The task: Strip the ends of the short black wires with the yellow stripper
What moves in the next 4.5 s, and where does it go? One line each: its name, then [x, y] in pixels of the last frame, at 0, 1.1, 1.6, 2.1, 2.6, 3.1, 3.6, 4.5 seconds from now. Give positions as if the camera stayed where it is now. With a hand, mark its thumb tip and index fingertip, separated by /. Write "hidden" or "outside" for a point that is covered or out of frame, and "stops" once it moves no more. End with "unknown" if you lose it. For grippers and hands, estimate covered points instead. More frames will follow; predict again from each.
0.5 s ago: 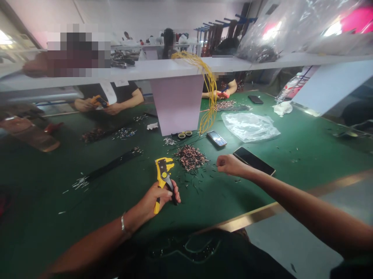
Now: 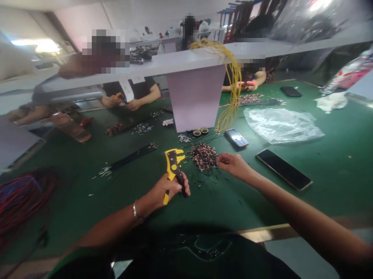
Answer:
yellow wire stripper: [174, 167] [179, 159] [181, 160] [182, 163] [182, 162] [181, 164] [183, 163] [183, 161]
short black wire: hidden hidden [209, 170] [206, 174] [205, 176] [204, 176] [204, 176] [209, 170]
left hand: [180, 189]/[185, 180] [189, 181]/[190, 170] [192, 181]/[191, 171] [193, 180]/[192, 173] [194, 177]/[192, 176] [194, 176]/[190, 177] [194, 175]/[186, 177] [188, 182]/[193, 174]
right hand: [219, 165]/[217, 166] [214, 170]/[206, 171] [214, 173]/[207, 173] [212, 177]/[207, 180] [212, 179]/[207, 185] [210, 179]/[206, 187] [211, 178]/[206, 185] [215, 171]/[208, 171]

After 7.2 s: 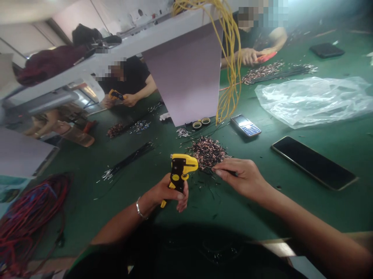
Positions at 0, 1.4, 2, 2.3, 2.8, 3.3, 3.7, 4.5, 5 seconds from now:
yellow wire stripper: [178, 173] [172, 161] [173, 159] [175, 161] [170, 158] [170, 164] [171, 165] [174, 167] [173, 168]
short black wire: [211, 169] [210, 172] [204, 183] hidden hidden hidden hidden hidden hidden
short black wire: hidden hidden hidden hidden [208, 175] [200, 172] [194, 175] [190, 180] [188, 182]
left hand: [184, 199]/[186, 195] [182, 183]/[184, 176] [186, 181]/[184, 173] [188, 182]/[186, 175] [179, 183]/[182, 173] [178, 191]/[185, 178] [181, 192]/[186, 178] [185, 192]/[188, 179] [186, 189]/[188, 179]
right hand: [218, 169]/[211, 173] [216, 172]/[210, 176] [211, 182]/[205, 188] [210, 184]/[205, 190] [214, 174]/[211, 182] [205, 171]/[209, 183] [199, 172]/[201, 186] [194, 176]/[197, 188] [191, 179]/[198, 190]

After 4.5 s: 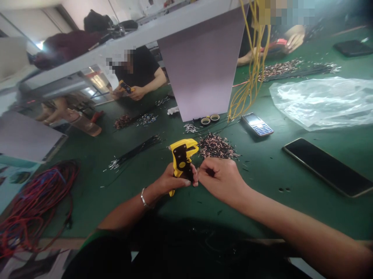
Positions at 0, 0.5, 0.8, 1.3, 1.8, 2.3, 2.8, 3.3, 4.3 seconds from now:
short black wire: [198, 174] [196, 176] [195, 178] [195, 178] [197, 168] [201, 163] [210, 156] stops
left hand: [193, 185]/[195, 173] [194, 182]/[195, 173] [195, 182]/[194, 176] [197, 181]/[190, 182] [189, 182]/[190, 176] [178, 185]/[191, 178] [181, 192]/[193, 184] [184, 195]/[195, 187] [192, 189]/[191, 186]
right hand: [203, 170]/[205, 182] [199, 173]/[206, 185] [200, 175]/[208, 185] [202, 177]/[208, 186] [200, 169]/[202, 182] [207, 165]/[200, 171] [218, 159]/[207, 160] [216, 161]/[207, 164] [218, 159]/[210, 160]

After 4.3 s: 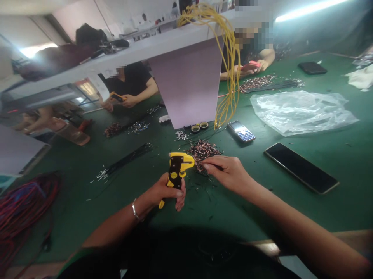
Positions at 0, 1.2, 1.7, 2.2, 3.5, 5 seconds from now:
yellow wire stripper: [175, 172] [164, 158] [166, 159] [167, 162] [179, 172] [177, 173]
short black wire: [200, 163] [201, 172] [197, 181] hidden hidden hidden
short black wire: hidden hidden hidden [201, 172] [194, 183] [199, 169]
left hand: [183, 196]/[182, 193] [178, 178]/[177, 171] [180, 181]/[178, 173] [175, 189]/[182, 177] [191, 192]/[190, 182] [174, 202]/[186, 194]
right hand: [206, 165]/[199, 166] [205, 173]/[201, 179] [202, 180]/[200, 189] [204, 171]/[202, 178] [197, 184]/[200, 196] [203, 170]/[201, 177]

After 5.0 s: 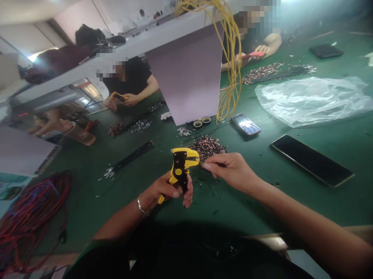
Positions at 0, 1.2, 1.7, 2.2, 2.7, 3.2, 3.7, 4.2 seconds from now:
yellow wire stripper: [179, 168] [179, 171] [178, 169] [179, 170] [179, 167] [178, 165] [176, 160] [179, 165]
short black wire: [202, 164] [202, 165] [203, 161] [203, 162] [203, 161] [201, 162] [206, 157] [207, 160]
left hand: [177, 197]/[189, 189] [182, 197]/[187, 192] [187, 194]/[186, 190] [187, 194]/[185, 191] [185, 192]/[187, 187] [178, 192]/[190, 184] [171, 196]/[195, 168] [174, 195]/[195, 171]

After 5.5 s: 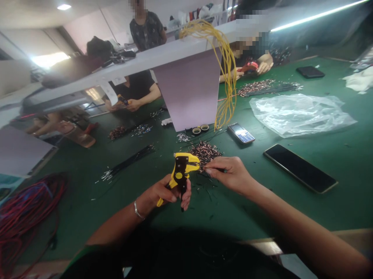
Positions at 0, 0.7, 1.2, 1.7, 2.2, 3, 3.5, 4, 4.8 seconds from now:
yellow wire stripper: [180, 172] [179, 172] [179, 173] [180, 172] [181, 173] [179, 166] [173, 157] [179, 157] [179, 155]
short black wire: [203, 167] [203, 168] [203, 168] [204, 167] [204, 165] [205, 162] [199, 177] hidden hidden
short black wire: hidden hidden hidden hidden hidden hidden hidden [199, 180] [201, 169]
left hand: [175, 202]/[189, 191] [178, 200]/[188, 192] [179, 200]/[187, 193] [184, 198]/[187, 193] [187, 199]/[188, 194] [182, 193]/[189, 184] [185, 177]/[184, 170] [189, 179]/[187, 171] [184, 181]/[188, 168]
right hand: [207, 169]/[202, 173] [208, 169]/[203, 174] [209, 169]/[203, 174] [209, 168]/[204, 173] [208, 168]/[205, 174] [208, 165]/[204, 171] [204, 178]/[197, 182] [202, 181]/[195, 184] [205, 170]/[199, 173]

